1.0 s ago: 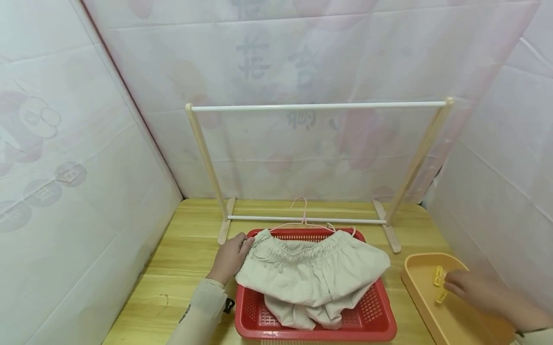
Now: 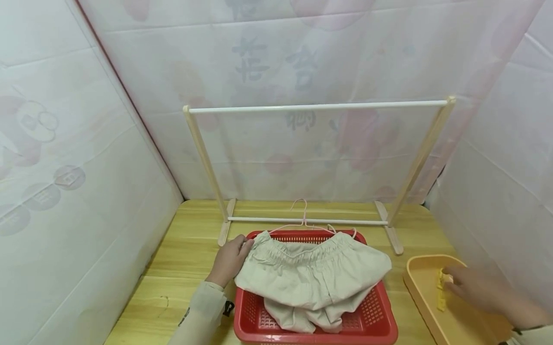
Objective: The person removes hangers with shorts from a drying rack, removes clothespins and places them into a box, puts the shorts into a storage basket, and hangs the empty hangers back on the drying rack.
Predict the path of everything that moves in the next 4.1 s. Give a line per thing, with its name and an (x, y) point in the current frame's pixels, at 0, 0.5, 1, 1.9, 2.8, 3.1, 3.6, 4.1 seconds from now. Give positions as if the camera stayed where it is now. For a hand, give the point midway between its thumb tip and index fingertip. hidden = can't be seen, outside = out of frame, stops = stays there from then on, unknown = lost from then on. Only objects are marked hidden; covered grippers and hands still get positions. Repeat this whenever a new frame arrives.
right hand: (451, 281) (382, 242) (363, 245) stops

